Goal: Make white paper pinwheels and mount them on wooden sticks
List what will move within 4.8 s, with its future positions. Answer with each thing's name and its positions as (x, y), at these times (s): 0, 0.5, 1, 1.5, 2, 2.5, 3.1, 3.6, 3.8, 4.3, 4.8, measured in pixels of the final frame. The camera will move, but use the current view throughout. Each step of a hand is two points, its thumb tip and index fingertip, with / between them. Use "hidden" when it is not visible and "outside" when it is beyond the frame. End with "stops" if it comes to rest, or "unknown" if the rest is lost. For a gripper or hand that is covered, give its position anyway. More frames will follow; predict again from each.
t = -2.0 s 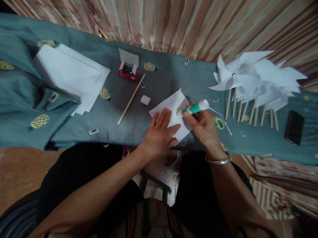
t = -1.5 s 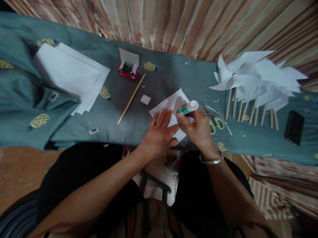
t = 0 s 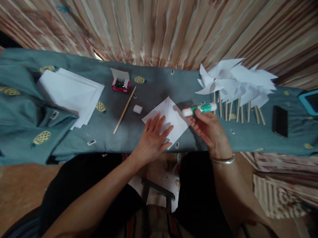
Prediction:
green and white glue stick: (200, 109) (194, 114) (187, 116) (185, 116) (185, 116) (181, 119) (165, 121) (109, 107) stops
white glue stick cap: (138, 109) (139, 110) (148, 113) (162, 118) (165, 118) (163, 119) (150, 124) (98, 115) stops
left hand: (171, 143)/(172, 127) (138, 116)/(141, 102) (151, 117)/(150, 110) (167, 125)/(164, 115) (171, 126)/(168, 115) (169, 126)/(168, 115) (159, 127)/(158, 118) (110, 115)/(104, 104) (144, 136)/(148, 128) (158, 138)/(162, 134) (161, 133)/(162, 133)
right hand: (194, 111)/(191, 111) (191, 113)/(187, 113) (186, 120)/(185, 115) (188, 118)/(185, 113) (188, 119)/(188, 114) (182, 123)/(182, 117) (180, 125)/(176, 119) (186, 131)/(182, 127) (183, 138)/(178, 131) (176, 145)/(172, 134) (175, 144)/(173, 134)

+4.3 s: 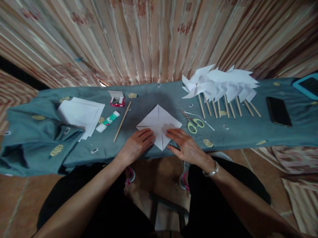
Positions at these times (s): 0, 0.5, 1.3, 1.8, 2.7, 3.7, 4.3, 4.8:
left hand: (152, 142)/(155, 138) (153, 137)/(155, 137) (154, 133)/(154, 135) (153, 133)/(155, 131) (154, 134)/(157, 133) (155, 133)/(157, 134) (155, 134)/(157, 134) (157, 138)/(157, 136)
right hand: (168, 147)/(164, 136) (168, 145)/(164, 136) (163, 144)/(159, 133) (163, 144)/(159, 135) (163, 143)/(159, 136) (166, 137)/(160, 130) (163, 133)/(157, 129) (163, 128)/(158, 128)

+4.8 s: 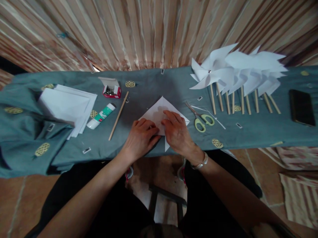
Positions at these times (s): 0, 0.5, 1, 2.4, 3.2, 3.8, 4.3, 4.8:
white slit paper square for a pinwheel: (162, 118) (161, 118) (164, 121) (155, 124) (154, 123) stops
left hand: (159, 136)/(159, 133) (158, 136)/(157, 134) (159, 136)/(158, 132) (155, 145)/(157, 145) (155, 148)/(159, 141) (151, 147)/(157, 141) stops
right hand: (166, 125)/(160, 124) (164, 130)/(157, 126) (178, 119)/(173, 108) (178, 137)/(165, 132) (160, 131)/(159, 131) (159, 130)/(157, 131) stops

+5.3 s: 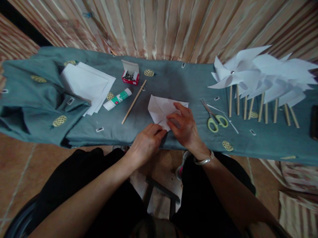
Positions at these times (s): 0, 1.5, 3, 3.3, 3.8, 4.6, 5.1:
white slit paper square for a pinwheel: (165, 113) (170, 115) (173, 121) (173, 121) (173, 120) stops
left hand: (161, 136)/(165, 134) (158, 129)/(162, 128) (167, 140)/(167, 141) (167, 140)/(167, 141) (168, 141)/(169, 137) stops
right hand: (170, 121)/(165, 119) (188, 108)/(184, 104) (183, 135)/(182, 132) (182, 131)/(183, 129) (178, 125)/(178, 125) (173, 124)/(173, 124) (174, 124)/(172, 123)

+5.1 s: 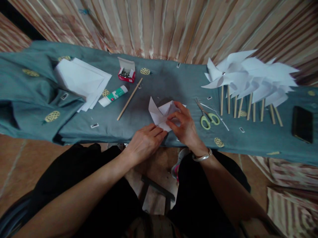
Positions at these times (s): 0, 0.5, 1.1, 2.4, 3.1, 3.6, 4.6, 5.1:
left hand: (162, 138)/(165, 135) (163, 138)/(165, 136) (163, 137)/(165, 135) (169, 136)/(167, 134) (165, 139)/(165, 139) (165, 140)/(165, 141) stops
right hand: (168, 121)/(167, 120) (169, 122)/(163, 122) (169, 127)/(159, 119) (189, 119)/(188, 113) (185, 134)/(182, 134) (177, 124)/(175, 126) (172, 121)/(167, 122) (171, 120)/(166, 121)

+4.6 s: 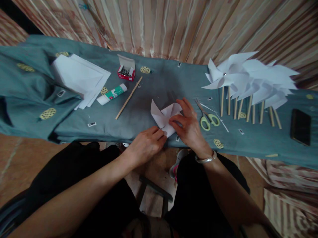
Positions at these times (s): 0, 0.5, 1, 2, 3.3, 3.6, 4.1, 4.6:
white slit paper square for a pinwheel: (167, 119) (166, 119) (166, 119) (165, 119) (178, 94) (177, 93) (183, 94) (184, 100)
left hand: (163, 141)/(163, 141) (163, 141)/(163, 142) (163, 141)/(163, 142) (146, 128)/(145, 120) (188, 103)/(179, 97) (184, 99)/(177, 95) (182, 98)/(178, 94) (184, 102)/(177, 101)
right hand: (171, 121)/(166, 122) (170, 120)/(165, 121) (170, 121)/(165, 120) (172, 131)/(165, 125) (181, 121)/(180, 101) (181, 119)/(179, 100) (185, 115)/(193, 93) (203, 105)/(190, 102)

